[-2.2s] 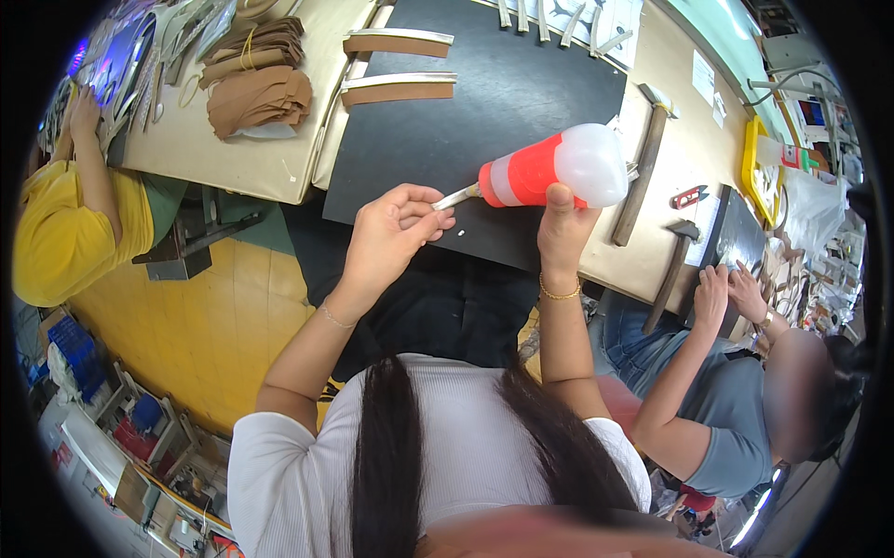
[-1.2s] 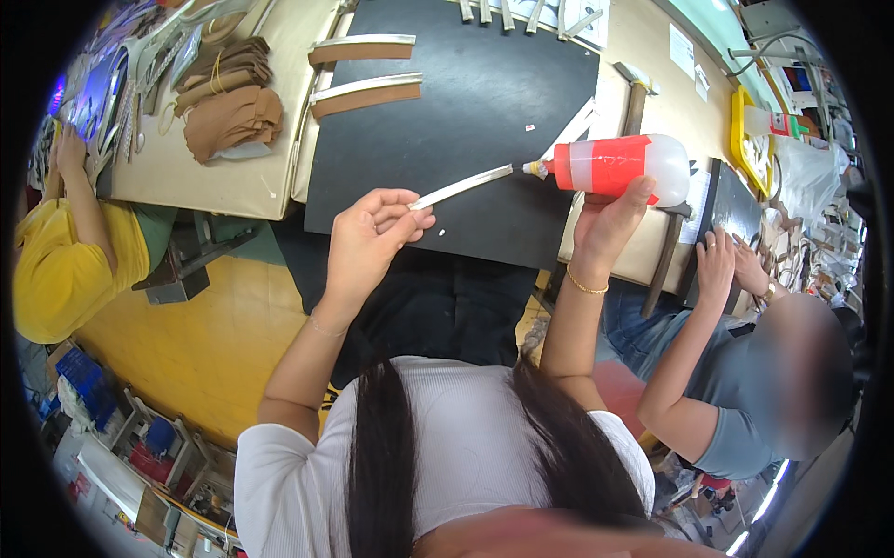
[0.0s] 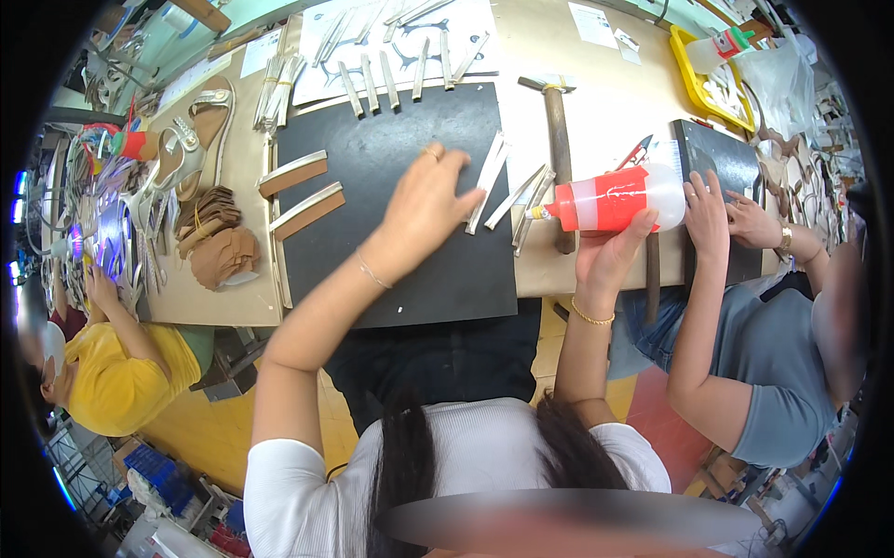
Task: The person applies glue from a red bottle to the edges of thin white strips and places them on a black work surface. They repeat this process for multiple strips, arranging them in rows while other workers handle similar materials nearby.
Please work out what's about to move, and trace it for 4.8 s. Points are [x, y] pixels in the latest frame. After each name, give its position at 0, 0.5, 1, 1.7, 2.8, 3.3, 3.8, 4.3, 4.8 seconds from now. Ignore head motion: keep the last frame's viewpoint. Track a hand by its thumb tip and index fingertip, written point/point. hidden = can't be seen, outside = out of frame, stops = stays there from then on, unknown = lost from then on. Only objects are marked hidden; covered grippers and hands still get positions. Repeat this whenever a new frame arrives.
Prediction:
red and white glue bottle: [615, 199] [596, 205] [551, 184] [458, 149] [387, 198] [478, 144] [595, 162] [634, 189] [611, 176]
thin white strip: [487, 166] [435, 198] [382, 227] [381, 229] [373, 251] [386, 232] [399, 128] [449, 3] hidden
thin white strip: [487, 188] [444, 206] [437, 217] stops
left hand: [473, 181]/[462, 153] [421, 227]/[411, 220] [368, 264]/[362, 246] [357, 270]/[358, 260] [362, 272]/[363, 260] [361, 274]/[362, 262] [357, 174]/[357, 159] [431, 6]/[427, 11] [421, 236]/[403, 208]
right hand: [656, 216]/[628, 177] [641, 221]/[611, 173] [589, 196]/[566, 155] [456, 148]/[465, 130] [382, 211]/[398, 171] [520, 132]/[489, 112] [650, 170]/[608, 135] [681, 201]/[645, 164] [661, 187]/[621, 152]

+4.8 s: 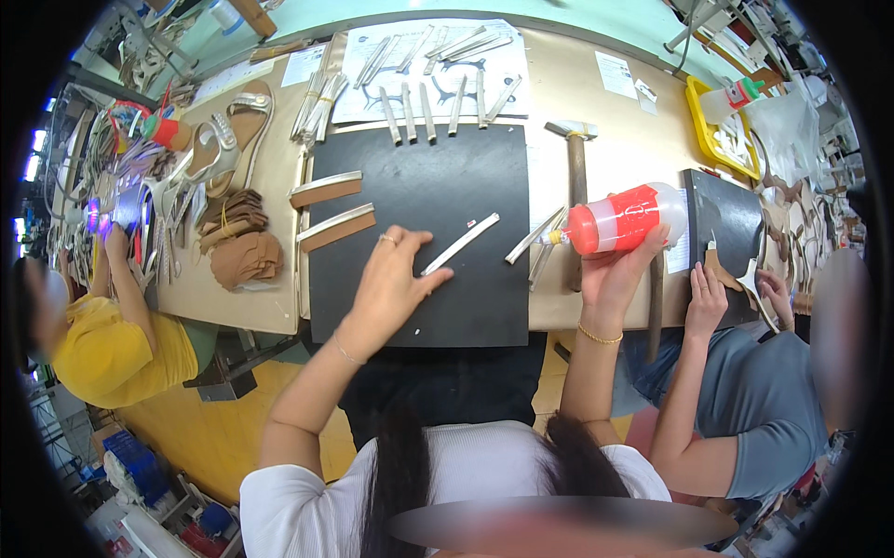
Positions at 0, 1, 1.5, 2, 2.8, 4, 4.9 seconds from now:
red and white glue bottle: [623, 220] [530, 214] [504, 223] [456, 253] [601, 218] [643, 252] [566, 228]
thin white strip: [460, 243] [436, 271] [430, 278] [421, 289] [435, 272] hidden hidden
thin white strip: [532, 236] [532, 236] [532, 236] [532, 236] [532, 236] [532, 236] [443, 270]
left hand: [443, 264]/[429, 235] [404, 314]/[398, 297] [404, 316]/[398, 299] [404, 316]/[400, 299] [402, 308]/[400, 294] [520, 224]/[509, 198] [419, 303]/[409, 296]
right hand: [668, 232]/[633, 199] [528, 220]/[538, 200] [501, 230]/[514, 207] [450, 269]/[469, 234] [645, 231]/[616, 192] [682, 268]/[657, 232] [591, 239]/[582, 204]

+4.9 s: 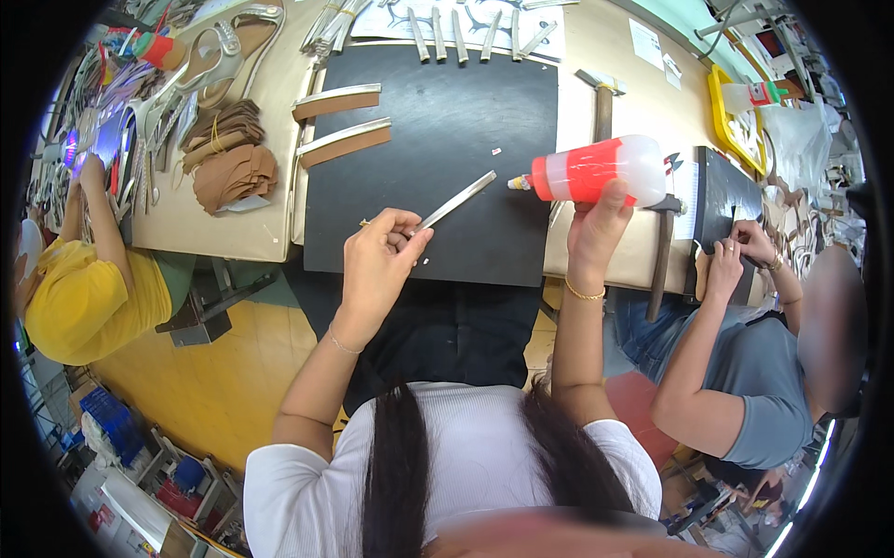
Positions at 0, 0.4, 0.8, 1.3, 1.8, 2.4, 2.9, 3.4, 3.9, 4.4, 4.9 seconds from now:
red and white glue bottle: [594, 172] [564, 158] [552, 159] [509, 173] [484, 188] [627, 173] [646, 196] [654, 204] [674, 215] [638, 195] [587, 169]
thin white strip: [457, 199] [454, 202] [454, 205] [440, 219] [421, 240] [465, 196] [533, 50] [560, 9] hidden hidden hidden
thin white strip: [563, 191] [563, 191] [563, 191] [563, 191] [563, 191] [563, 191] [563, 191] [563, 191] [575, 173] [482, 194] [469, 199]
left hand: [429, 232]/[418, 224] [424, 236]/[412, 226] [421, 239]/[414, 230] [426, 246]/[415, 229] [428, 246]/[417, 226] [427, 231]/[416, 210] [520, 56]/[510, 41] [545, 15]/outside [560, 201]/[547, 184] [459, 203]/[449, 198] [431, 221]/[427, 209]
right hand: [622, 185]/[609, 153] [566, 164]/[573, 147] [557, 166]/[562, 146] [508, 184]/[521, 154] [510, 196]/[504, 157] [673, 190]/[642, 153] [685, 215]/[661, 180] [690, 221]/[669, 189] [711, 241]/[690, 202] [674, 215]/[654, 179] [595, 179]/[597, 156]

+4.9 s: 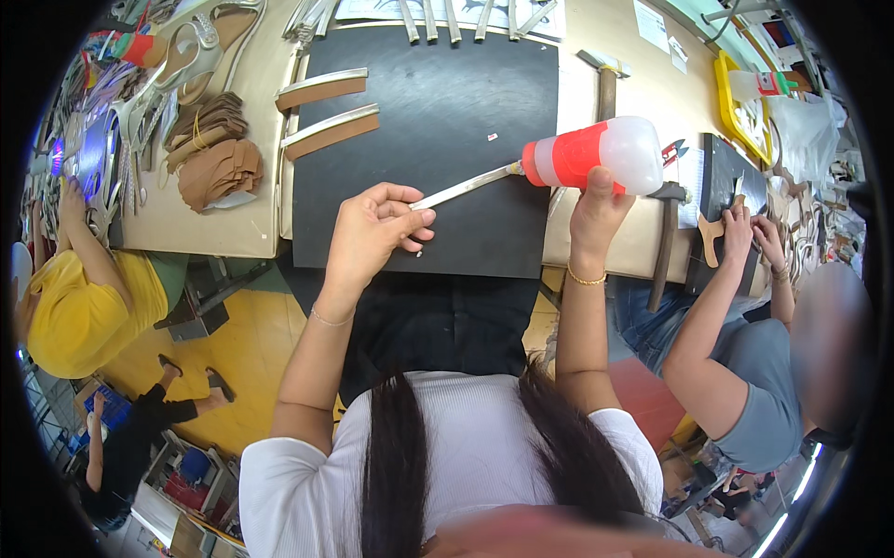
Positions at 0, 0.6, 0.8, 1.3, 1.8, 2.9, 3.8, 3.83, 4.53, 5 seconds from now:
red and white glue bottle: [590, 156] [587, 164] [584, 165] [543, 169] [501, 175] [634, 174] [708, 231] [708, 229] [683, 196] [644, 186]
thin white strip: [464, 187] [466, 193] [466, 193] [453, 200] [430, 213] [368, 16] stops
thin white strip: [560, 190] [560, 190] [560, 190] [560, 190] [560, 190] [560, 190] [586, 168] [587, 165] [465, 209] [443, 192]
left hand: [424, 211]/[420, 197] [414, 205]/[415, 199] [414, 206]/[416, 201] [417, 218]/[417, 205] [421, 224]/[421, 210] [426, 71]/[396, 43] [581, 197]/[590, 166] [582, 197]/[591, 166] [435, 188]/[426, 133] [409, 215]/[408, 197]
right hand: [598, 168]/[600, 143] [593, 177]/[601, 146] [587, 178]/[598, 147] [541, 188]/[564, 149] [508, 196]/[515, 153] [683, 197]/[648, 151] [742, 265]/[717, 206] [742, 265]/[717, 206] [728, 227]/[691, 169] [698, 210]/[665, 159]

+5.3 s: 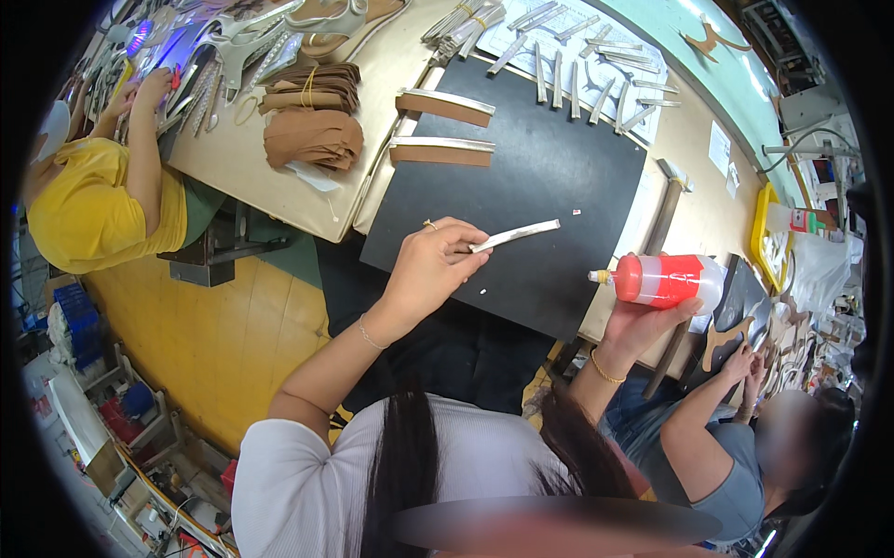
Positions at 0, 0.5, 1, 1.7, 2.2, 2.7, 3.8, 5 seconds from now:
red and white glue bottle: [665, 280] [652, 270] [633, 236] [608, 217] [549, 210] [595, 212] [559, 218] [665, 243]
thin white strip: [515, 233] [511, 236] [507, 230] [505, 230] [485, 237] [498, 234] [486, 239] [493, 45]
left hand: [485, 254]/[482, 240] [471, 256]/[469, 237] [467, 256]/[460, 216] [463, 256]/[461, 215] [462, 256]/[464, 213] [462, 256]/[462, 210] [463, 255]/[461, 206] [498, 247]/[486, 234]
right hand: [702, 307]/[685, 262] [689, 297]/[671, 253] [650, 255]/[652, 228] [620, 230]/[626, 211] [564, 238]/[573, 209] [641, 238]/[617, 201] [601, 243]/[580, 200] [690, 220]/[671, 208]

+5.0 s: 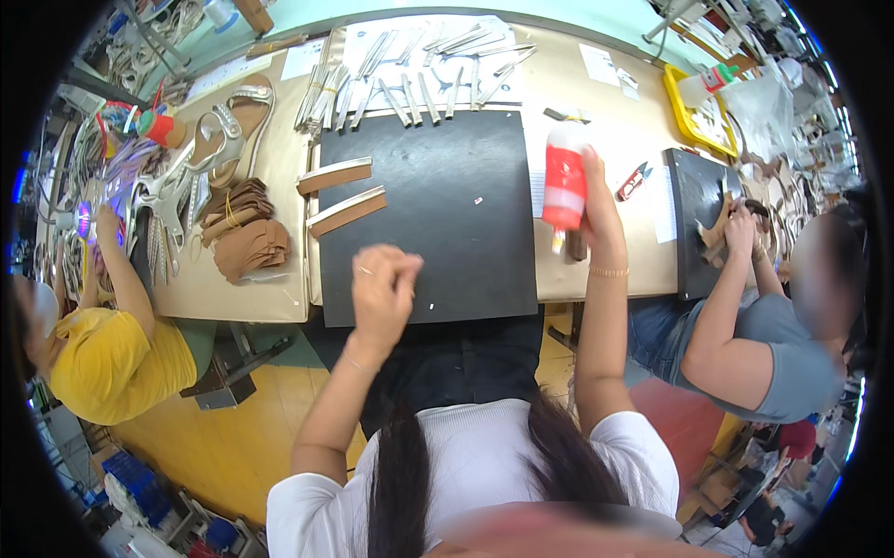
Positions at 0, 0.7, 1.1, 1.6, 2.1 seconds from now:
red and white glue bottle: [564, 181] [611, 68] [659, 78] [708, 116] [707, 101]
left hand: [424, 265]/[408, 260] [441, 284]/[440, 267] [436, 293]/[440, 274] [429, 300]/[437, 279] [444, 296]/[449, 272]
right hand: [588, 146]/[572, 146] [615, 61]/[604, 46] [670, 82]/[664, 66] [713, 118]/[710, 110] [636, 111]/[640, 98]

